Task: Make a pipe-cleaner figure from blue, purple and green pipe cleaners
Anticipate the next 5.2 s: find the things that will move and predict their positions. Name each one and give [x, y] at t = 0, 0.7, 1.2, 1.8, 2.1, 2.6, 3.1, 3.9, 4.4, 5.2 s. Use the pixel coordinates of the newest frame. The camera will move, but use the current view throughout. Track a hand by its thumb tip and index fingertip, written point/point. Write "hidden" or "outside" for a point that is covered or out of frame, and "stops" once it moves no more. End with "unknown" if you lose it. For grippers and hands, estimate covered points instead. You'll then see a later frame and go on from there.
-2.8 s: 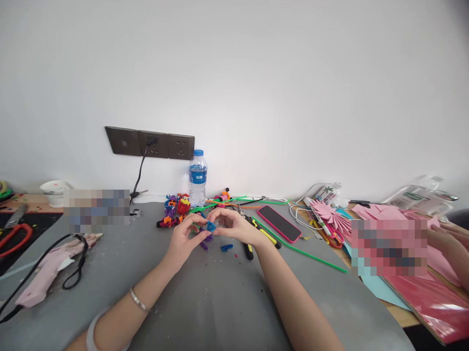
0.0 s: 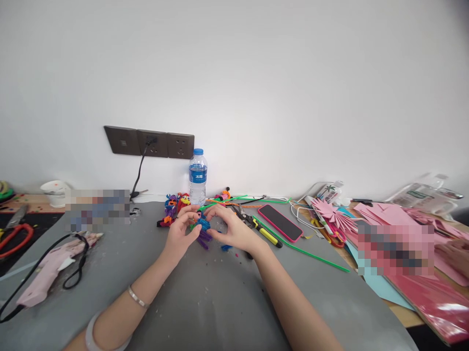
left hand: [201, 223]/[199, 223] [201, 225]/[200, 225] [204, 226]/[203, 226] [205, 225]/[207, 224] [206, 226]/[207, 224] [206, 225]/[207, 224] [208, 229]/[210, 227] [207, 226]/[204, 218] [202, 222]/[201, 214] [200, 223]/[198, 216]
right hand: [209, 230]/[209, 225] [207, 235]/[209, 230] [207, 238]/[207, 235] [209, 236]/[208, 233] [208, 235]/[208, 232] [211, 230]/[208, 221] [210, 229]/[207, 223] [210, 221]/[212, 217] [209, 222]/[208, 218] [210, 222]/[209, 222]

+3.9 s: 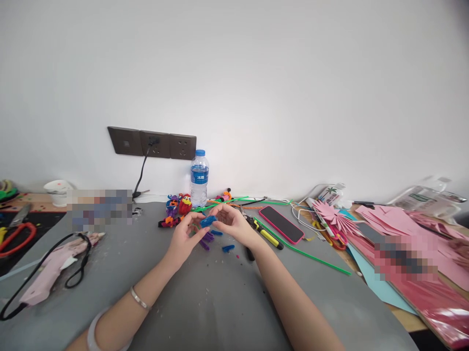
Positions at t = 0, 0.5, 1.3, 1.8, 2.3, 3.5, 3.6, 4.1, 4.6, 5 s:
left hand: [208, 227]/[205, 219] [203, 222]/[203, 214] [202, 223]/[200, 217] [199, 221]/[199, 215] [202, 221]/[200, 217] [204, 227]/[203, 224] [204, 228]/[204, 225] [207, 230]/[207, 228] [206, 229]/[205, 226] [202, 222]/[201, 218]
right hand: [212, 222]/[213, 217] [210, 222]/[209, 218] [211, 223]/[211, 223] [210, 224]/[211, 221] [210, 222]/[211, 219] [212, 220]/[210, 224] [211, 223]/[209, 226] [210, 226]/[211, 230] [212, 223]/[212, 228] [212, 223]/[209, 216]

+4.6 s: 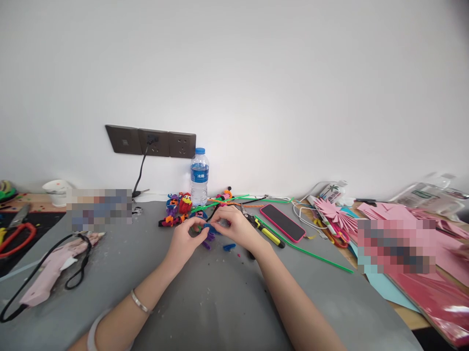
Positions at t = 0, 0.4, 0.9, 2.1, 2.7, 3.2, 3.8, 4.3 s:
small blue pipe-cleaner figure: [207, 226] [207, 218] [206, 218] [205, 218] [205, 215] [206, 216] stops
left hand: [207, 228]/[206, 225] [203, 221]/[202, 217] [204, 221]/[201, 217] [204, 222]/[200, 218] [203, 220]/[199, 216] [203, 218]/[200, 215] [204, 221]/[202, 215] [206, 224]/[201, 220]
right hand: [213, 222]/[213, 227] [213, 222]/[210, 215] [211, 219]/[210, 217] [209, 219]/[208, 218] [209, 219]/[208, 212] [211, 217]/[210, 211] [211, 219]/[210, 211] [212, 222]/[212, 217]

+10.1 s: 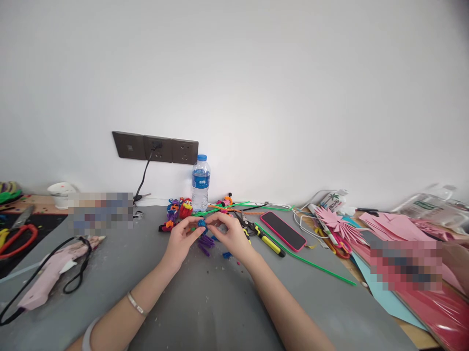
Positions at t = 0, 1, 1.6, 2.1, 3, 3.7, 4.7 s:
right hand: [209, 225]/[206, 224] [204, 234]/[203, 226] [203, 235]/[205, 227] [205, 233]/[208, 231] [205, 233]/[204, 227] [205, 233]/[206, 228] [207, 229]/[203, 225]

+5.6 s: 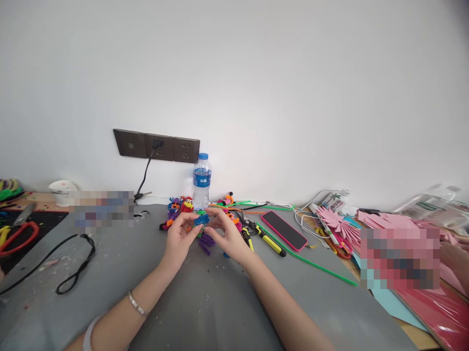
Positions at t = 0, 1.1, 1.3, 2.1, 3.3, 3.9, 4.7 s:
black and yellow pliers: [259, 237] [259, 237] [259, 237] [252, 238] [232, 213] [218, 224] [216, 226]
right hand: [206, 228]/[204, 211] [206, 225]/[206, 221] [206, 225]/[205, 223] [244, 214]/[248, 212] [229, 219]/[225, 206] [225, 232]/[217, 220] [223, 233]/[217, 219]

